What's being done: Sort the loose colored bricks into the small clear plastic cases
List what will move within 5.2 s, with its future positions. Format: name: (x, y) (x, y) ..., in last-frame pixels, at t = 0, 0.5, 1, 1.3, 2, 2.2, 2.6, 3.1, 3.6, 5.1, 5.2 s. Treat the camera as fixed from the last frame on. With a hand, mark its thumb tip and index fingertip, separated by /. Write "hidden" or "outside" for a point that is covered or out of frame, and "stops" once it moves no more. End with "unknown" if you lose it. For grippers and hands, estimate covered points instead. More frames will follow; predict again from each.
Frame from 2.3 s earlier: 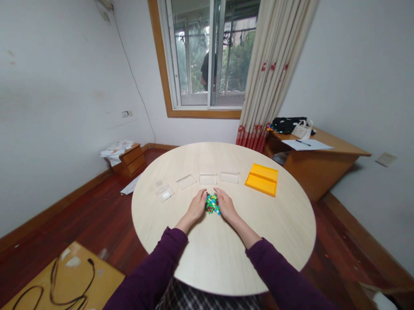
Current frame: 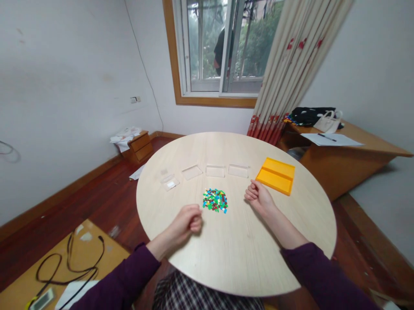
left hand: (201, 212)/(189, 217) (249, 261)/(247, 255) (238, 236)/(244, 235) (237, 233)/(242, 233) (238, 236)/(242, 234) (237, 235)/(242, 234) (236, 234)/(242, 233) (237, 235)/(242, 234) stops
right hand: (249, 179)/(254, 189) (223, 185)/(216, 186) (220, 187)/(212, 187) (222, 185)/(215, 186) (221, 186)/(215, 187) (224, 184)/(219, 186) (223, 183)/(220, 187) (224, 183)/(221, 188) (229, 181)/(226, 188) (221, 183)/(213, 181) (219, 186)/(210, 185)

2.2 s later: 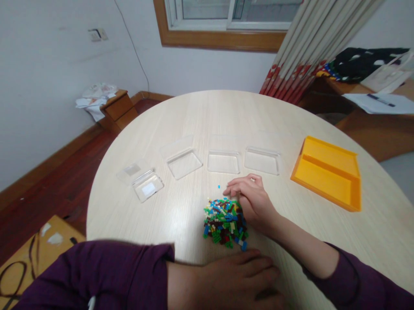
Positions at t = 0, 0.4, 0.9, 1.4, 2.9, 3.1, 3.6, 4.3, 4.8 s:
few tiny blue and green bricks: (219, 186) (220, 186) (221, 186) (221, 186) (223, 186) (220, 184) (225, 173) (232, 157) (220, 161)
right hand: (240, 193)/(231, 199) (239, 191)/(234, 200) (241, 192)/(236, 202) (251, 191)/(246, 204) (235, 189)/(220, 185) (230, 193)/(214, 190) (227, 190)/(225, 195) (229, 160)/(225, 163) (231, 158)/(226, 163)

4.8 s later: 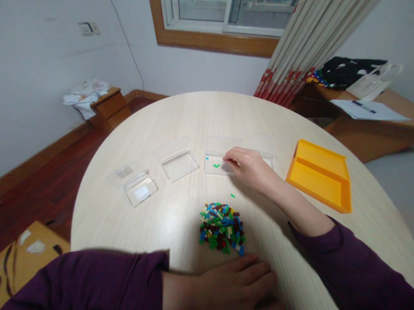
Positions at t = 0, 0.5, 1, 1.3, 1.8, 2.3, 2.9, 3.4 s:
left hand: outside/(276, 303) outside/(277, 304) outside/(276, 303) outside/(275, 305) outside/(276, 305) outside/(277, 302) outside/(272, 300) (274, 309)/(272, 286)
right hand: (228, 160)/(223, 165) (232, 184)/(234, 192) (232, 171)/(222, 172) (242, 209)/(234, 214) (250, 199)/(239, 205) (249, 197)/(239, 204) (243, 198)/(229, 201) (237, 196)/(231, 200)

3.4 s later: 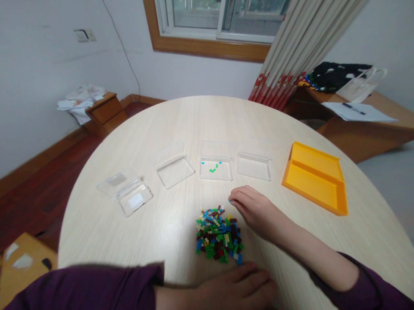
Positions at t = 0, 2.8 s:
right hand: (233, 201)/(228, 205) (239, 191)/(227, 194)

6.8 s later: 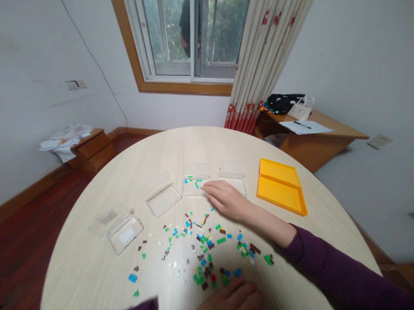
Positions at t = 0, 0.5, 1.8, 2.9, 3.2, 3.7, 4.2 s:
clear plastic case: (233, 183) (233, 183) (233, 183) (235, 174) (236, 172) stops
left hand: outside/(258, 297) outside outside stops
right hand: (210, 194)/(201, 193) (248, 199)/(241, 197) (200, 177)/(196, 180) unknown

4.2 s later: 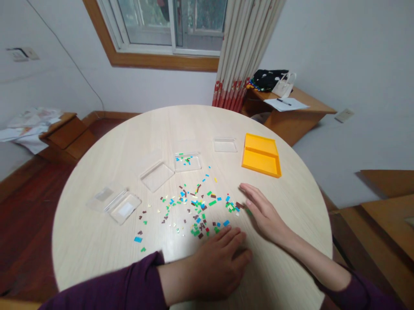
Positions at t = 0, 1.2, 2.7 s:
left hand: (244, 273)/(249, 254) (244, 263)/(249, 255) (249, 261)/(245, 244)
right hand: (245, 202)/(237, 188) (208, 176)/(202, 180) (202, 181)/(198, 185)

